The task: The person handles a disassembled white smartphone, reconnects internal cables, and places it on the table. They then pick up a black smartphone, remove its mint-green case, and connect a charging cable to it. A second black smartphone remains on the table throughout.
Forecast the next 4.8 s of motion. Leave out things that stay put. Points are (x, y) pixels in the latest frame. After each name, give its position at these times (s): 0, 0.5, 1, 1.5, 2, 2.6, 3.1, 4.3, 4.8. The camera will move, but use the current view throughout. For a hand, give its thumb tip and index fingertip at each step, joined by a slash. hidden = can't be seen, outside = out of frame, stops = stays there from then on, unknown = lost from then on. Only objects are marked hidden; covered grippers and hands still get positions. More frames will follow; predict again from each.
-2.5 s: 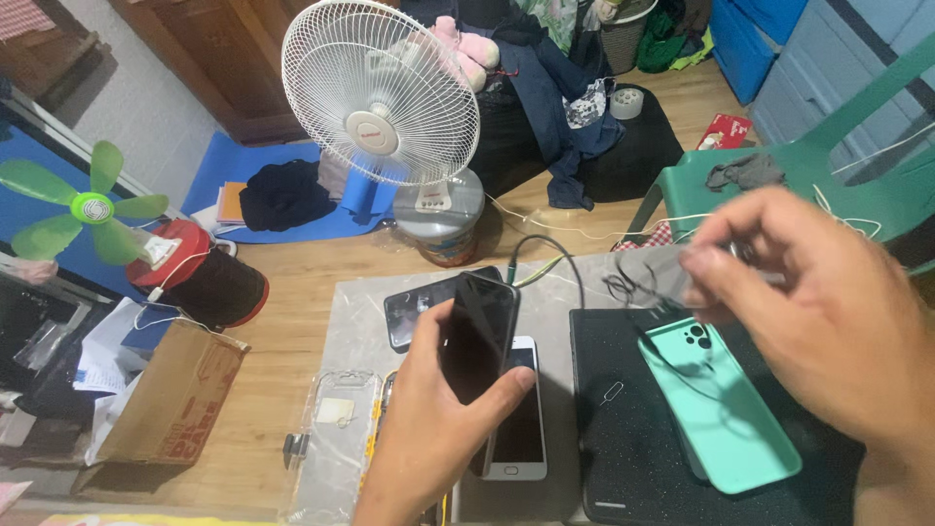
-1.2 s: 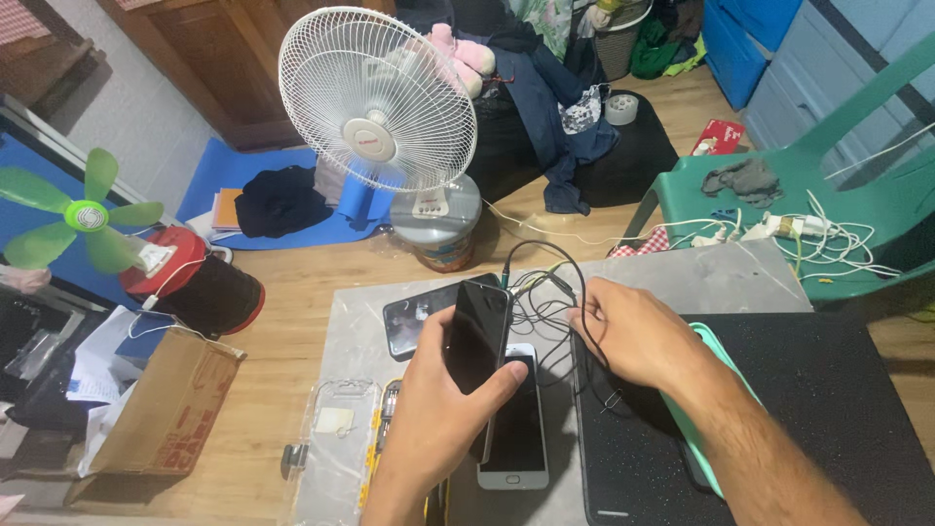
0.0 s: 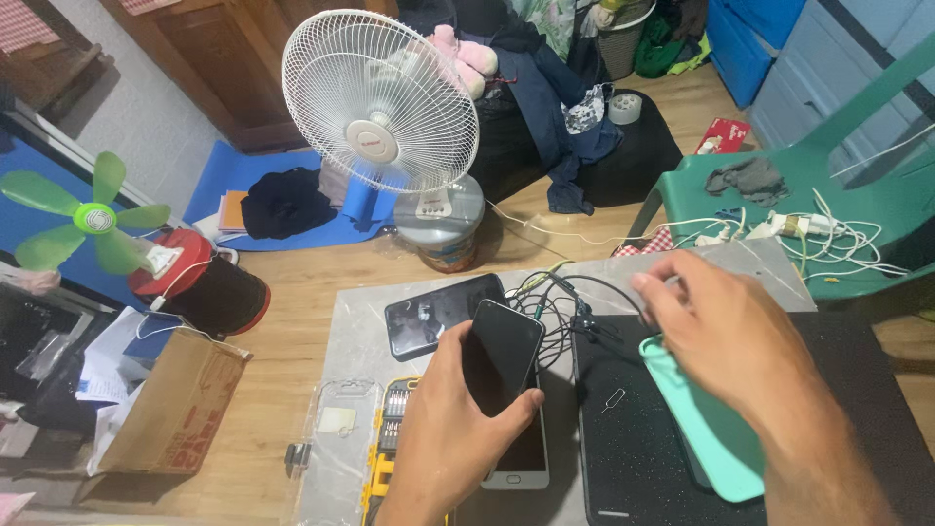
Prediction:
black smartphone: (501, 359) (505, 364) (546, 386) (603, 412) (605, 416) (592, 410) (578, 397) (563, 393) (561, 388)
black wired earphones: (573, 310) (567, 309) (567, 309) (549, 312) (551, 316) (545, 306) (549, 304) (566, 304) (567, 303)
left hand: (537, 397)/(470, 321) (537, 401)/(472, 317) (594, 416)/(509, 340) (543, 374)/(535, 320) (556, 369)/(544, 334) (550, 342)/(545, 332) (527, 367)/(557, 367) (608, 454)/(508, 331) (584, 437)/(510, 326)
right hand: (637, 275)/(649, 283) (644, 344)/(643, 342) (595, 369)/(565, 363) (660, 350)/(627, 358) (666, 361)/(630, 365) (651, 351)/(612, 361) (633, 349)/(600, 356) (605, 332)/(599, 346) (599, 328)/(593, 338)

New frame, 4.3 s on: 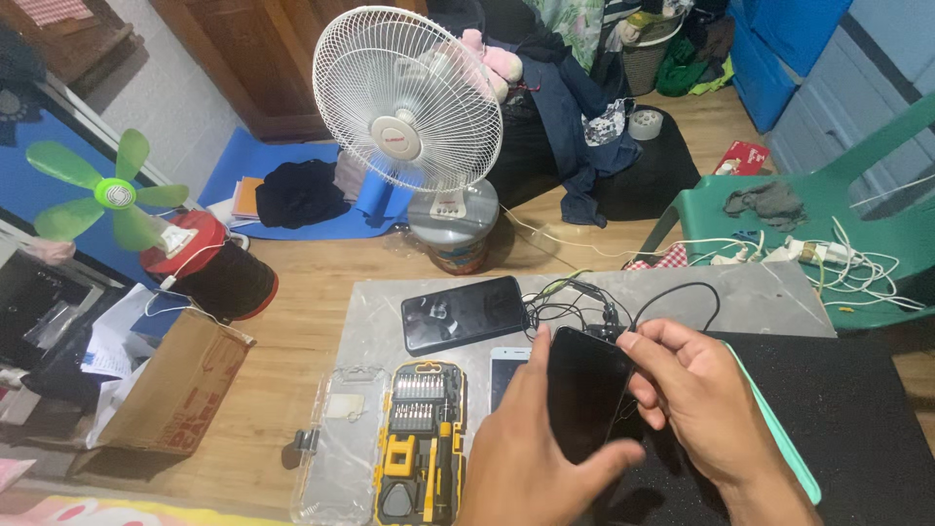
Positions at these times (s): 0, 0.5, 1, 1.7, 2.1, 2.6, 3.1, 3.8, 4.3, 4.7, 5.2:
black smartphone: (584, 394) (582, 389) (560, 401) (503, 374) (505, 375) (526, 377) (559, 373) (591, 380) (574, 386) (609, 408) (602, 405)
black wired earphones: (592, 307) (593, 306) (591, 312) (580, 310) (577, 309) (587, 326) (607, 325) stops
left hand: (630, 456)/(534, 329) (605, 438)/(536, 325) (586, 443)/(513, 338) (541, 409)/(453, 320) (543, 409)/(455, 322) (564, 415)/(476, 332) (595, 411)/(503, 322) (625, 422)/(540, 324) (613, 422)/(523, 339) (646, 453)/(565, 360) (639, 453)/(570, 363)
right hand: (628, 338)/(620, 351) (622, 333)/(615, 343) (631, 335)/(629, 343) (549, 363)/(564, 366) (556, 369)/(559, 370) (617, 353)/(636, 376) (668, 366)/(676, 384) (644, 370)/(622, 381) (742, 360)/(732, 348) (707, 389)/(700, 366) (703, 402)/(701, 377)

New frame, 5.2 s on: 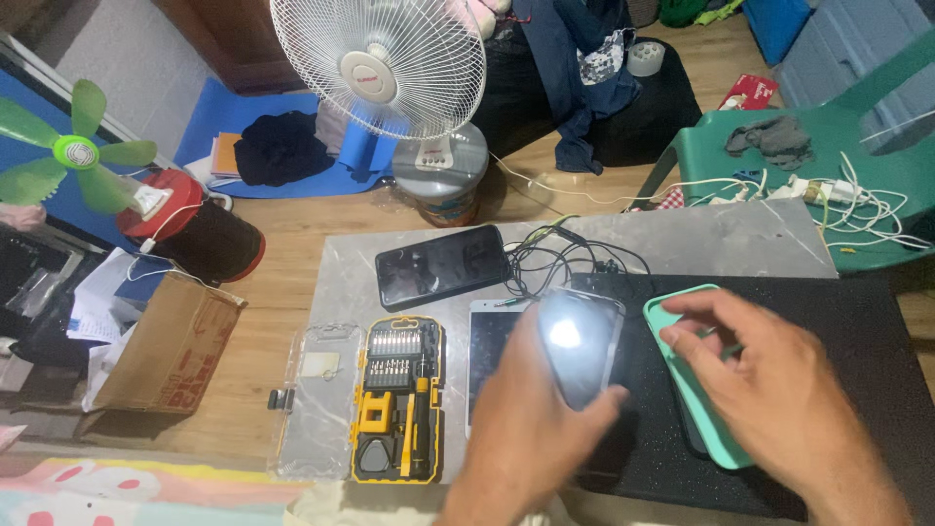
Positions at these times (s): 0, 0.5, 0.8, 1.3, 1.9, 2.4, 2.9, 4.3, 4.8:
black smartphone: (579, 354) (652, 373) (737, 360) (727, 364) (704, 378) (696, 383) (693, 389) (688, 375) (688, 375)
left hand: (614, 400)/(548, 313) (665, 363)/(602, 305) (640, 327)/(642, 299) (662, 320)/(656, 291) (638, 319)/(644, 287) (645, 343)/(642, 314) (648, 361)/(636, 329) (538, 331)/(537, 312) (543, 343)/(537, 322)
right hand: (684, 348)/(683, 324) (698, 331)/(698, 301) (777, 305)/(764, 278) (762, 316)/(746, 290) (735, 334)/(730, 308) (730, 340)/(724, 309) (737, 388)/(750, 331) (611, 386)/(614, 351) (640, 397)/(641, 358)

